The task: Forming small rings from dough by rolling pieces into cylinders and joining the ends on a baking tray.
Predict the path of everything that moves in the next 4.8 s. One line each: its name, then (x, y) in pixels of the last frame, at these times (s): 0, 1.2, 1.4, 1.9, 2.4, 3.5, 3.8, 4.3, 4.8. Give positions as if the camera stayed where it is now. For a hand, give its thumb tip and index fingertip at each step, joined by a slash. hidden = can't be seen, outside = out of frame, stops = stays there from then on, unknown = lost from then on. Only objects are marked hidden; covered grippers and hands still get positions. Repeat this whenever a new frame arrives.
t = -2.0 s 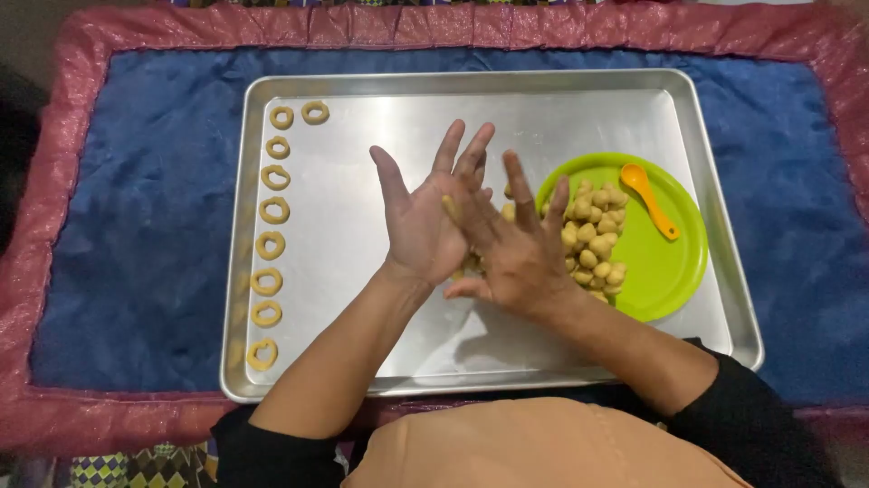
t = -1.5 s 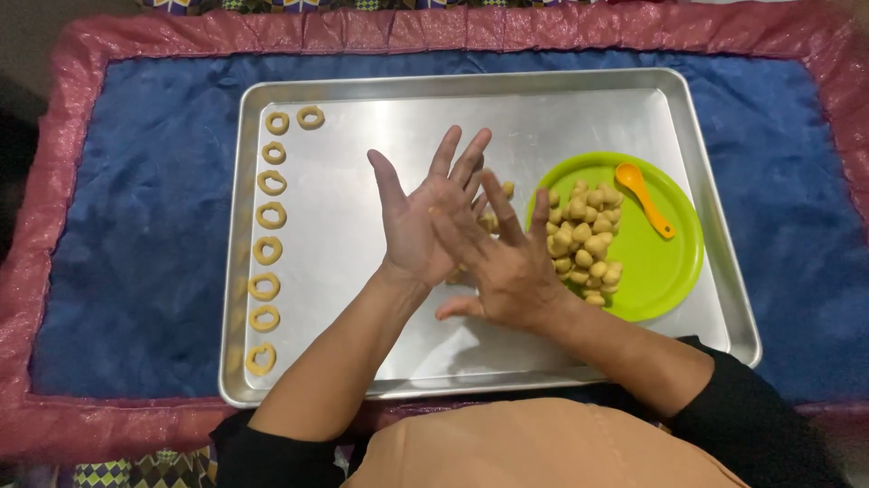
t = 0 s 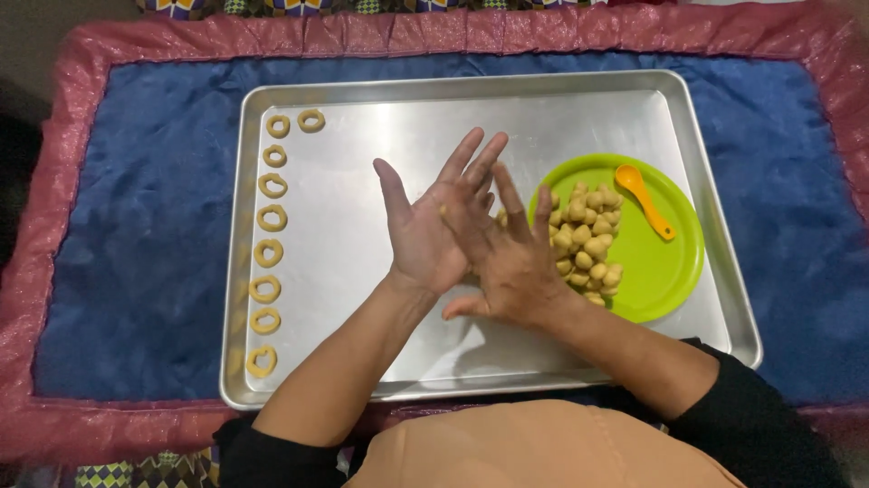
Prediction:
yellow dough piece: (452, 220) (459, 220) (459, 219) (469, 226) (480, 234) (463, 156) (437, 167) (475, 191) (465, 205)
left hand: (364, 168)/(479, 124) (369, 168)/(483, 130) (375, 170)/(489, 132) (374, 171)/(485, 139) (380, 167)/(501, 138) (463, 159)/(472, 160) (422, 148)/(435, 137) (442, 158)/(493, 166) (449, 166)/(496, 156)
right hand: (441, 322)/(444, 203) (448, 317)/(456, 194) (438, 307)/(455, 185) (440, 340)/(440, 217) (478, 280)/(490, 157) (475, 237)/(483, 231) (475, 263)/(478, 252) (495, 195)/(485, 188) (474, 216)/(466, 190)

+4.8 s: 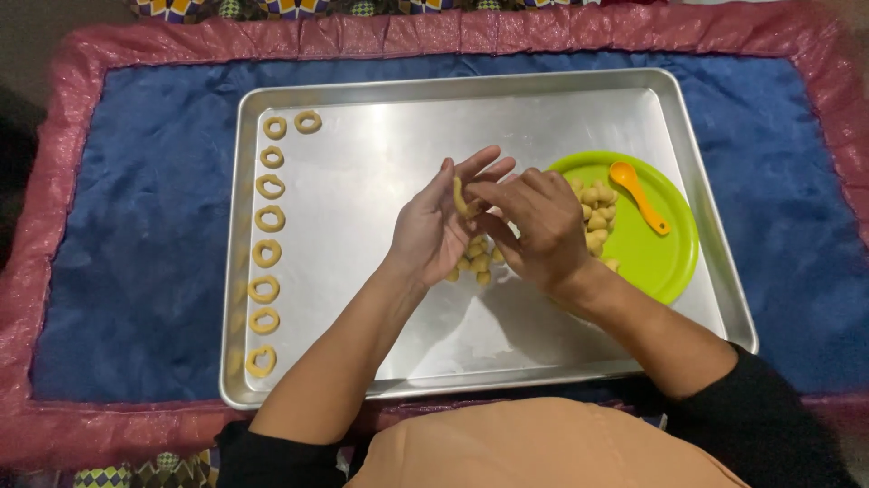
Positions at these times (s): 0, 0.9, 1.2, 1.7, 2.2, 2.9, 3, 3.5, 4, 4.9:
yellow dough piece: (460, 199) (432, 226) (427, 220) (436, 214) (445, 207) (420, 219) (426, 208) (420, 220) (428, 213) (423, 218)
left hand: (444, 161)/(491, 150) (355, 158)/(447, 114) (347, 157)/(441, 112) (345, 159)/(442, 114) (349, 163)/(448, 120) (341, 156)/(434, 113) (343, 157)/(438, 114) (340, 159)/(434, 116) (342, 159)/(440, 114) (343, 161)/(444, 116)
right hand: (469, 209)/(461, 183) (442, 248)/(427, 220) (432, 342)/(418, 220) (430, 316)/(423, 199) (431, 290)/(434, 185) (428, 338)/(407, 228) (423, 305)/(421, 196) (428, 338)/(409, 225) (428, 318)/(423, 202) (423, 328)/(412, 218)

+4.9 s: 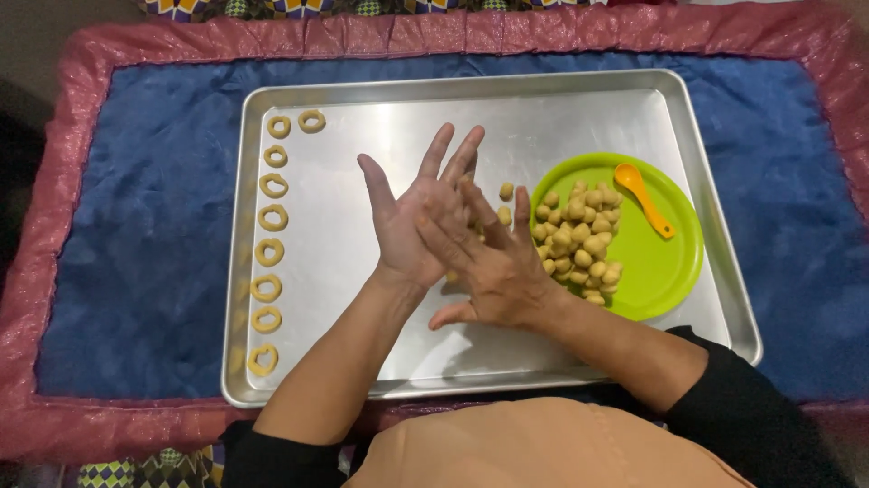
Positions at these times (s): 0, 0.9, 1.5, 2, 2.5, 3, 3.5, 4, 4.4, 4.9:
yellow dough piece: (426, 222) hidden hidden hidden hidden (478, 224) (488, 211) (470, 243) (456, 231) (441, 216)
left hand: (348, 165)/(449, 121) (352, 167)/(457, 123) (356, 168)/(464, 128) (355, 166)/(471, 125) (357, 167)/(482, 132) (410, 168)/(496, 146) (372, 158)/(444, 138) (384, 167)/(482, 153) (365, 163)/(467, 139) (354, 166)/(452, 129)
right hand: (425, 331)/(415, 222) (434, 327)/(424, 213) (435, 328)/(427, 212) (435, 318)/(435, 198) (432, 310)/(436, 191) (466, 212)/(469, 200) (489, 196)/(488, 191) (472, 218)/(469, 204) (457, 241)/(448, 233) (444, 292)/(440, 196)

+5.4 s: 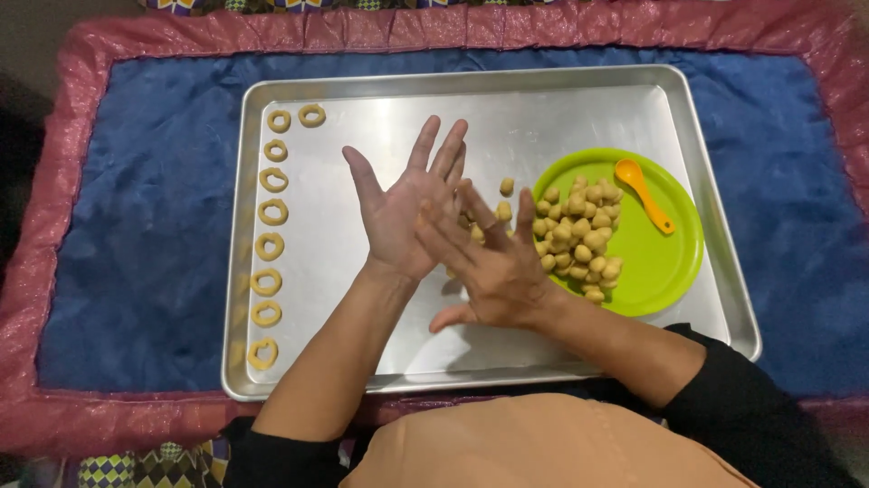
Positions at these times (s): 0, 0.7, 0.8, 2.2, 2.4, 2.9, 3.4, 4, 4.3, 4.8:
left hand: (336, 161)/(435, 114) (337, 157)/(447, 111) (337, 158)/(440, 114) (346, 153)/(463, 123) (346, 151)/(465, 123) (347, 154)/(462, 127) (352, 153)/(465, 126) (353, 152)/(472, 126) (342, 151)/(460, 125) (350, 153)/(466, 125)
right hand: (430, 334)/(416, 222) (427, 306)/(425, 196) (427, 342)/(405, 243) (435, 306)/(425, 195) (432, 298)/(425, 191) (434, 312)/(416, 211) (435, 324)/(412, 224) (438, 307)/(429, 187) (461, 284)/(458, 166) (439, 329)/(414, 227)

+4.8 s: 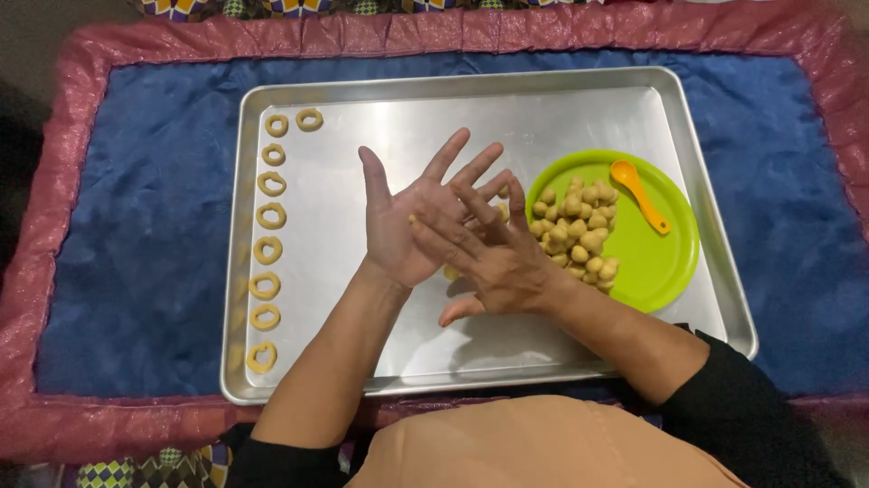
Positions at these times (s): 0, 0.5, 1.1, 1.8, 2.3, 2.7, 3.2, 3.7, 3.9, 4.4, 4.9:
yellow dough piece: (421, 224) (454, 222) (465, 196) (467, 189) (482, 202) (483, 197) (397, 149) (300, 157) (301, 159) (302, 146) (302, 146)
left hand: (350, 154)/(465, 128) (365, 157)/(478, 134) (453, 169)/(474, 175) (439, 162)/(444, 155) (477, 192)/(472, 186) (478, 197)/(475, 187) (391, 157)/(385, 126) (288, 160)/(283, 143) (289, 159)/(283, 143) (261, 127)/(264, 112) (458, 139)/(459, 117)
right hand: (438, 330)/(414, 228) (460, 268)/(457, 168) (500, 183)/(500, 148) (487, 198)/(497, 192) (492, 186)/(496, 173) (478, 195)/(482, 181) (402, 141)/(400, 136) (308, 147)/(312, 147) (306, 148)/(311, 149) (342, 117)/(335, 118) (509, 195)/(507, 197)

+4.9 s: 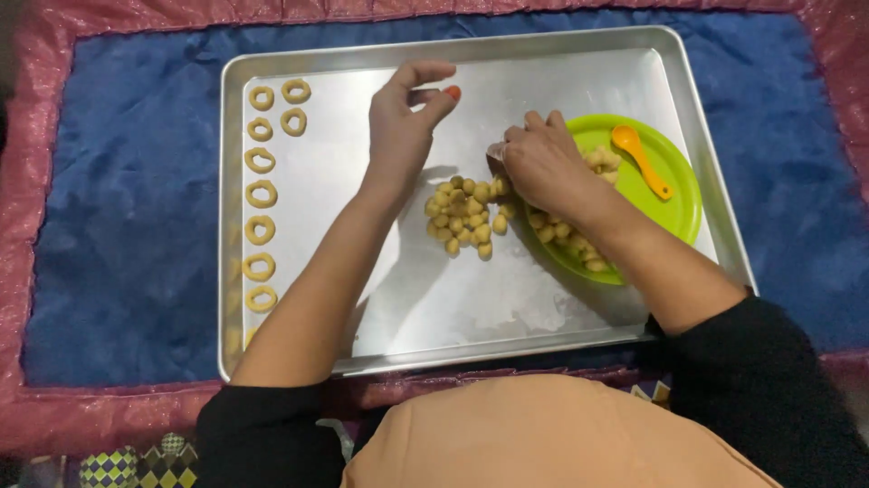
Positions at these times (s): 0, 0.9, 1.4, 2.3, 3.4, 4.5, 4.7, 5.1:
yellow dough piece: hidden (442, 160) (435, 168) (422, 182) (425, 169) (445, 173) (411, 181) (437, 163)
left hand: (453, 98)/(453, 75) (358, 103)/(437, 50) (342, 106)/(404, 57) (343, 109)/(409, 56) (339, 105)/(439, 58) (347, 107)/(455, 72) (341, 110)/(445, 72) (347, 106)/(458, 68)
right hand: (506, 160)/(504, 163) (430, 245)/(447, 123) (419, 280)/(422, 165) (423, 294)/(420, 177) (429, 270)/(420, 159) (436, 236)/(442, 122) (432, 286)/(406, 182) (430, 249)/(433, 132)

